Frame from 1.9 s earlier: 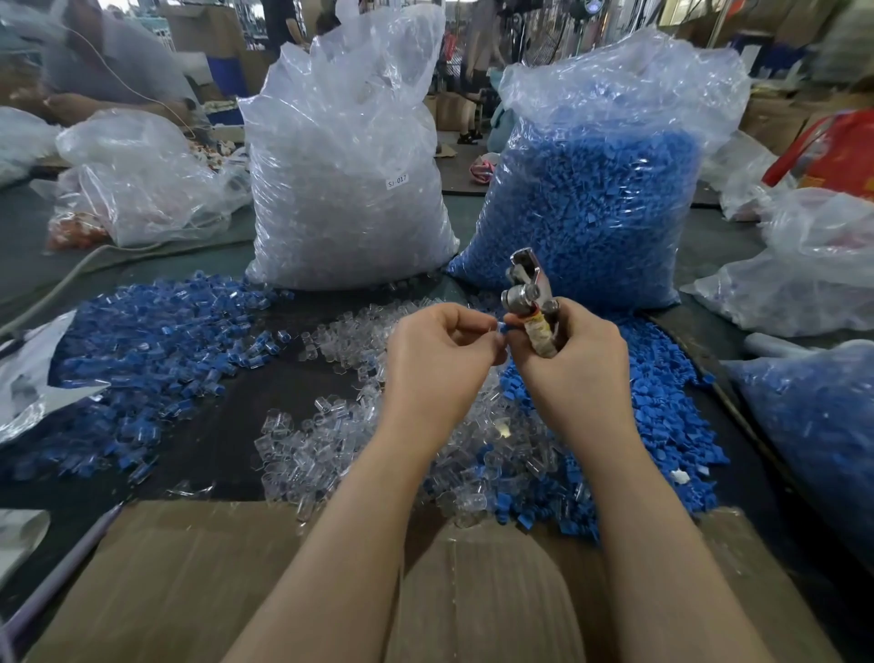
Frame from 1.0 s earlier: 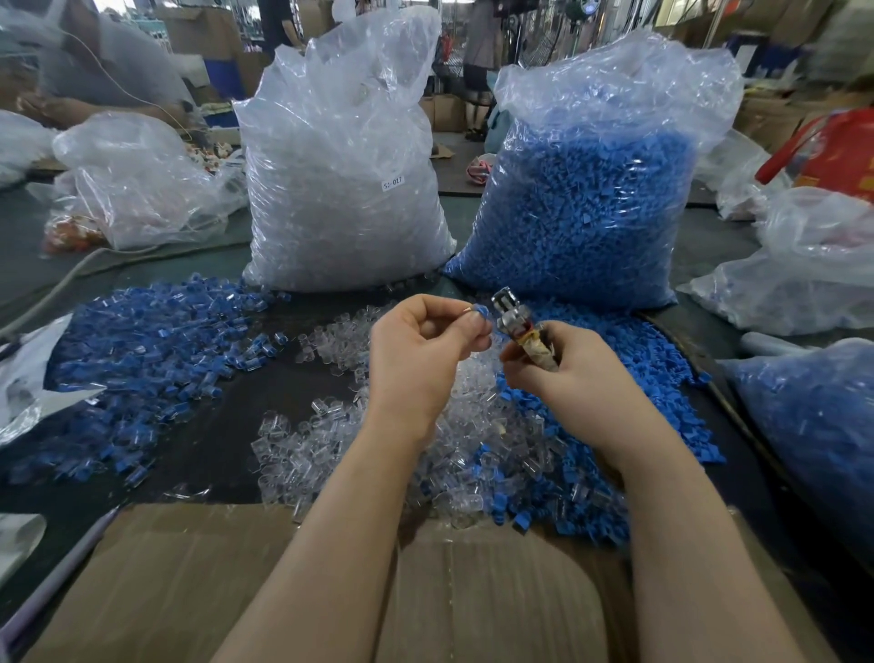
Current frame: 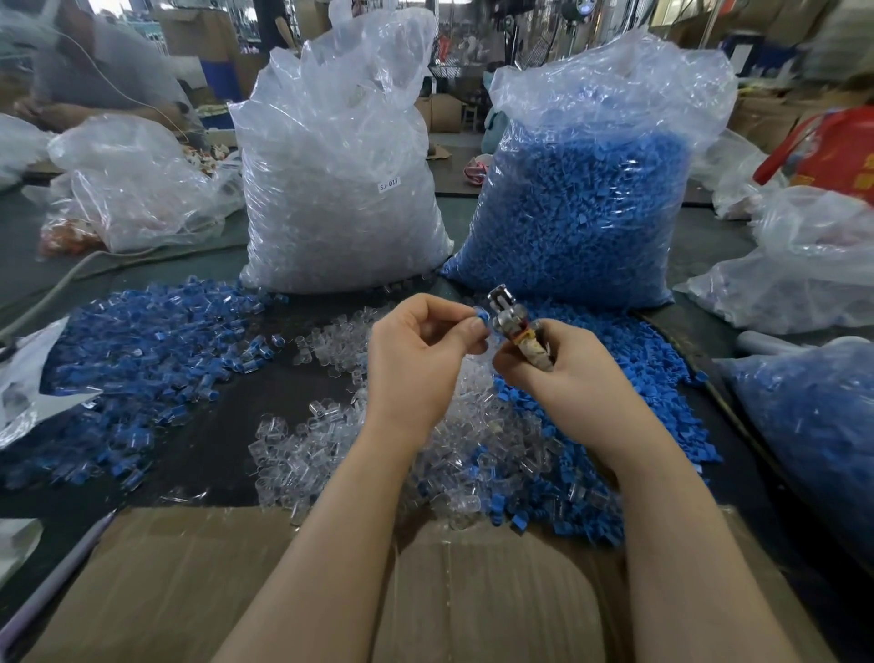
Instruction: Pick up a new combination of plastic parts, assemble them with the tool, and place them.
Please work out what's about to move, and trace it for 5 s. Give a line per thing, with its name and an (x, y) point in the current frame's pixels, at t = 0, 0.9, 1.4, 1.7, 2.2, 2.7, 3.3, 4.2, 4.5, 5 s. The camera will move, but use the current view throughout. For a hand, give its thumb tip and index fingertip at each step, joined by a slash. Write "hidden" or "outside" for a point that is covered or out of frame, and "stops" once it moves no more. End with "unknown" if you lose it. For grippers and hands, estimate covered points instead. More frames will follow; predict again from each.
metal pliers with taped handle: (519, 331) (507, 342) (543, 343) (557, 349) (570, 351) (554, 369) (550, 373) (552, 330) (553, 304) (533, 303)
left hand: (477, 325)/(474, 319) (472, 325)/(470, 319) (321, 335)/(322, 331) (259, 386)/(264, 369) (283, 383)/(280, 360) (343, 394)/(358, 400) (375, 368)/(377, 378) (431, 365)/(440, 366) (520, 390)/(523, 368) (491, 360)/(506, 351)
right hand: (493, 353)/(504, 360) (509, 367)/(498, 370) (540, 358)/(555, 371) (549, 365)/(571, 376) (572, 373)/(589, 377) (564, 397)/(579, 395) (561, 397)/(576, 397) (530, 349)/(551, 346) (512, 331)/(523, 328) (494, 331)/(507, 326)

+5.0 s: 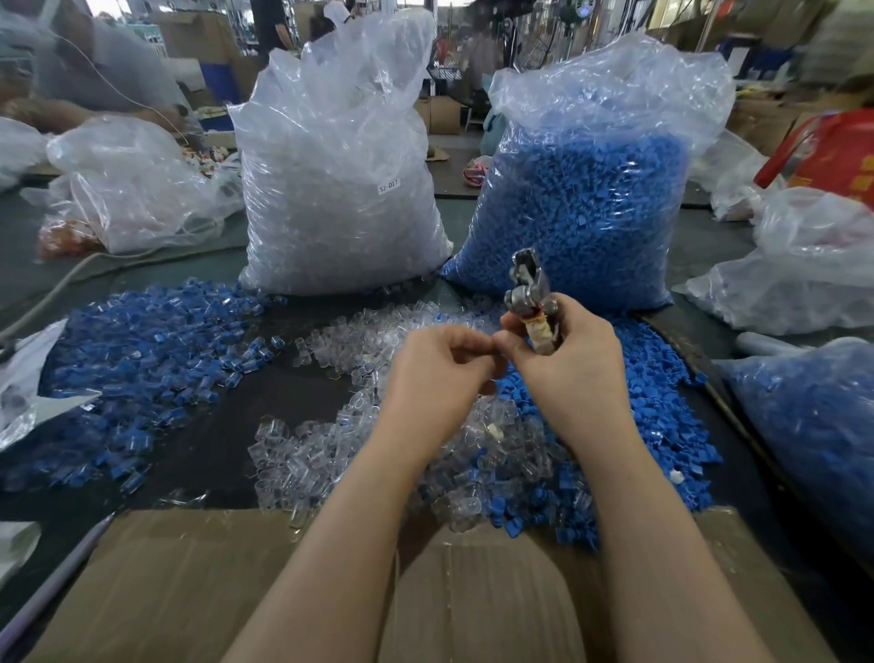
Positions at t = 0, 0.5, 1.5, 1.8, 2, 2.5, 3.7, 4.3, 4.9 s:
metal pliers with taped handle: (534, 305) (546, 311) (551, 301) (553, 300) (553, 299) (553, 301) (515, 336) (510, 339) (552, 334)
small blue and clear plastic part: hidden hidden (491, 332) (494, 329) (490, 328) (502, 323) (483, 312) (483, 310) (302, 357)
left hand: (491, 362)/(507, 352) (509, 411)/(506, 392) (471, 338)/(482, 315) (486, 333)/(492, 318) (471, 334)/(480, 321) (493, 328)/(494, 321) (476, 319)/(478, 311) (474, 319)/(475, 311) (288, 349)/(288, 341)
right hand: (494, 333)/(508, 327) (513, 333)/(526, 330) (503, 319)/(519, 319) (507, 320)/(523, 321) (508, 318)/(524, 319) (515, 317)/(535, 321) (495, 358)/(512, 364) (509, 363)/(511, 364) (549, 357)/(562, 368)

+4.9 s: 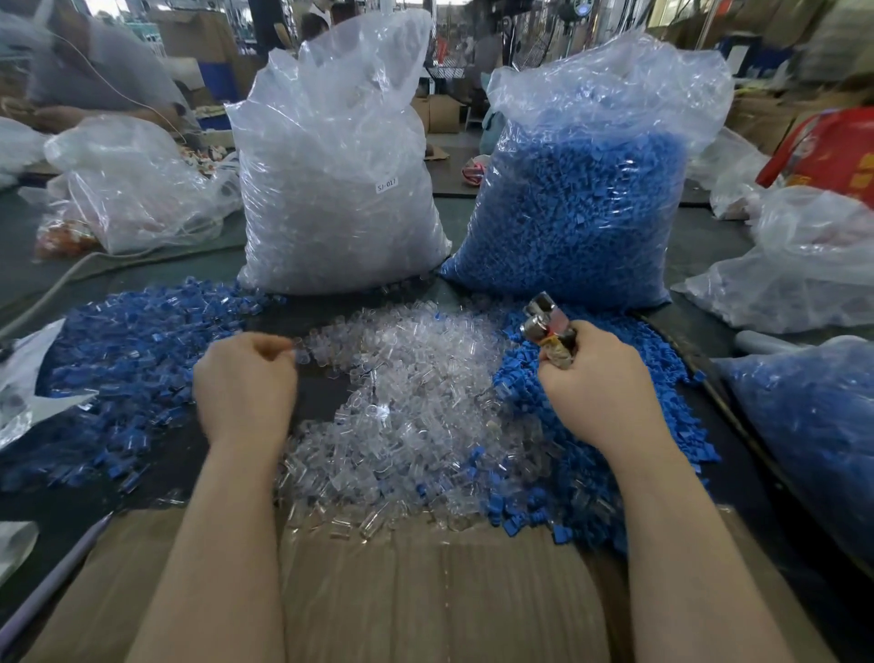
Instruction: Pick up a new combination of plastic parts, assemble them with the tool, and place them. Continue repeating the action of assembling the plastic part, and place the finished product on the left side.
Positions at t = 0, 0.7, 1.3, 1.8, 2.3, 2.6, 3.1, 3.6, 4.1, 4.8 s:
metal pliers with taped handle: (550, 332) (561, 357) (546, 374) (555, 353) (546, 312) (528, 314) (535, 311) (541, 307) (525, 308) (517, 334)
small blue and clear plastic part: hidden hidden hidden hidden hidden (498, 329) (495, 340) (498, 321) (487, 319) (487, 308)
left hand: (287, 348)/(287, 340) (272, 390)/(266, 365) (408, 376)/(402, 361) (419, 345)/(415, 339) (490, 344)/(489, 339) (494, 339)/(493, 335) (488, 342)/(483, 334) (500, 335)/(492, 327) (487, 325)/(480, 322) (481, 321)/(481, 311)
right hand: (547, 355)/(560, 366) (563, 382)/(584, 387) (559, 398)/(570, 395) (562, 381)/(581, 379) (523, 331)/(516, 330) (503, 336)/(505, 335) (503, 329)/(514, 333) (508, 321)/(515, 327) (499, 329)/(497, 330) (501, 358)/(509, 359)

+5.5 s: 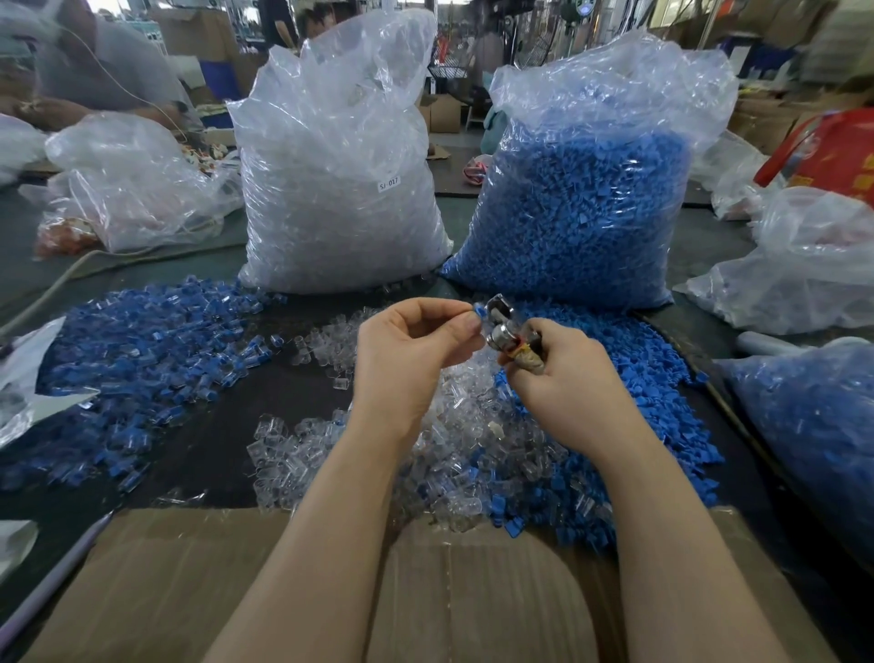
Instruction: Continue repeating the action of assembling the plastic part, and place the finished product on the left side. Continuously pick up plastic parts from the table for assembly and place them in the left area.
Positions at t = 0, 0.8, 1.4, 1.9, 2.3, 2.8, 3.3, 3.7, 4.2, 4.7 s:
metal pliers with taped handle: (511, 338) (525, 340) (489, 352) (555, 329) (552, 355) (550, 327) (540, 292) (507, 284) stops
left hand: (473, 323)/(470, 311) (344, 320)/(339, 322) (474, 325)/(468, 340) (364, 376)/(339, 360) (387, 370)/(387, 366) (413, 345)/(412, 328) (455, 349)/(446, 333) (467, 347)/(457, 323) (482, 337)/(487, 317) (482, 334)/(479, 315)
right hand: (510, 362)/(518, 369) (522, 361)/(544, 367) (508, 389)/(512, 352) (574, 377)/(606, 362) (575, 393)/(595, 384) (564, 367)/(575, 364) (536, 342)/(524, 334) (488, 338)/(506, 329) (488, 339)/(509, 329) (494, 343)/(500, 336)

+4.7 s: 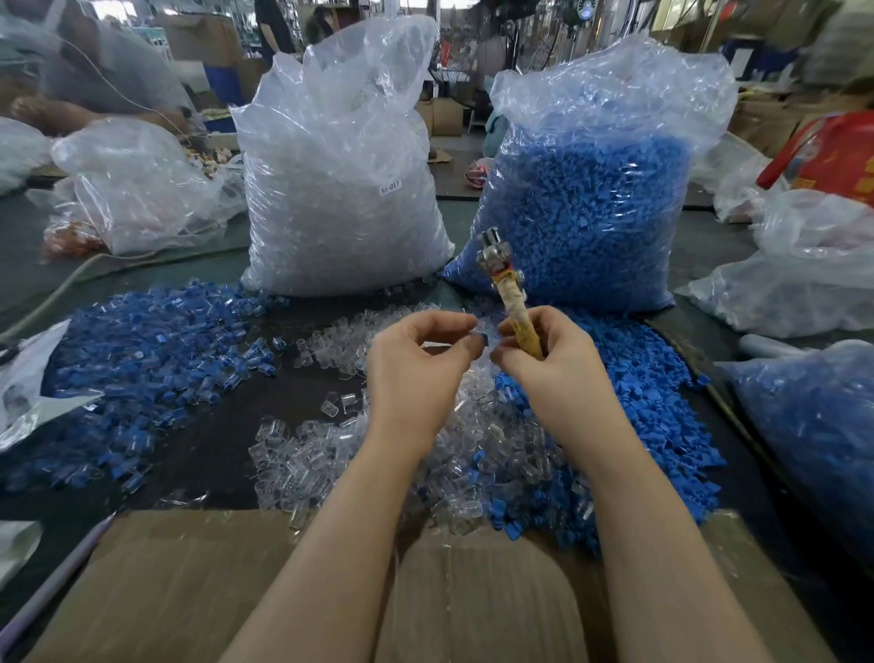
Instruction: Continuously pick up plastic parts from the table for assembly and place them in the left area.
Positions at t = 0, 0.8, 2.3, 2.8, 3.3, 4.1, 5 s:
metal pliers with taped handle: (508, 291) (485, 333) (521, 340) (556, 356) (546, 365) (520, 319) (509, 309)
small blue and clear plastic part: (483, 338) (444, 305) (299, 359) hidden hidden hidden hidden
left hand: (481, 337)/(479, 319) (437, 312)/(418, 301) (283, 369)/(293, 358) (325, 373)/(326, 376) (315, 408)/(348, 401) (471, 367)/(484, 352) (482, 357)/(494, 353)
right hand: (494, 347)/(500, 340) (486, 396)/(493, 377) (527, 367)/(533, 364) (577, 391)/(594, 391) (570, 399)/(581, 392) (501, 362)/(515, 368) (484, 351)/(494, 355)

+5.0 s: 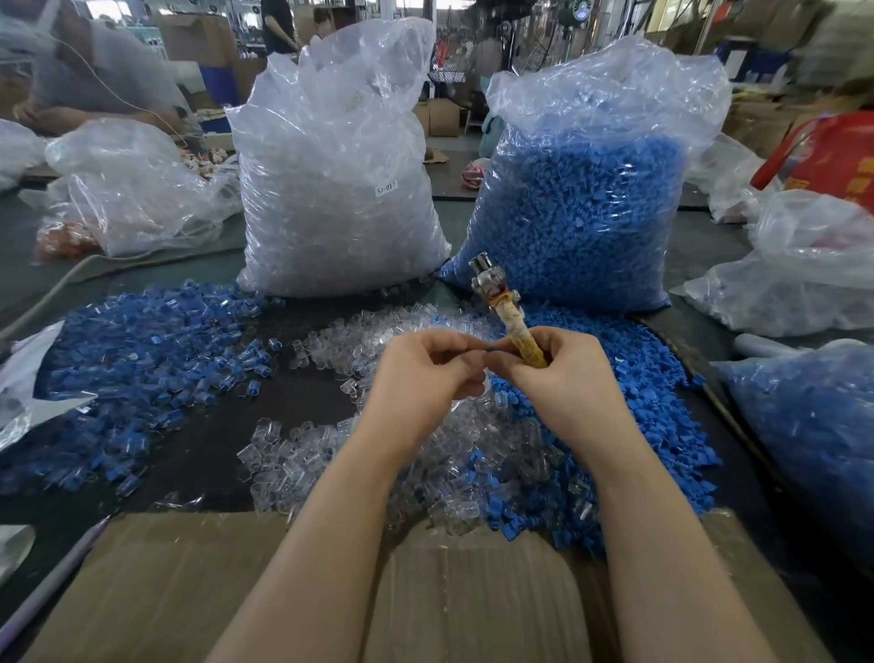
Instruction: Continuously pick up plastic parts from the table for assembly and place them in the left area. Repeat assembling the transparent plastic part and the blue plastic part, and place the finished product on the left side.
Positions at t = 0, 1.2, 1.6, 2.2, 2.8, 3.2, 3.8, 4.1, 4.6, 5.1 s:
metal pliers with taped handle: (505, 309) (512, 292) (506, 296) (494, 338) (487, 337) (483, 338) (481, 337) (489, 339) (537, 340) (542, 365)
small blue and clear plastic part: (488, 350) (490, 330) (482, 334) (447, 307) (444, 305) (447, 308) (445, 309) (430, 311) (272, 382) hidden
left hand: (479, 357)/(491, 353) (485, 344)/(481, 340) (474, 332)/(470, 334) (441, 315)/(441, 310) (438, 314)/(438, 309) (442, 318)/(442, 313) (440, 316)/(440, 311) (426, 318)/(421, 313) (243, 384)/(249, 370) (343, 394)/(362, 373)
right hand: (480, 351)/(491, 355) (493, 332)/(500, 334) (491, 348)/(485, 344) (493, 396)/(495, 386) (484, 398)/(489, 385) (495, 401)/(490, 389) (502, 394)/(494, 393) (501, 391)/(499, 385) (549, 370)/(558, 379) (566, 399)/(577, 398)

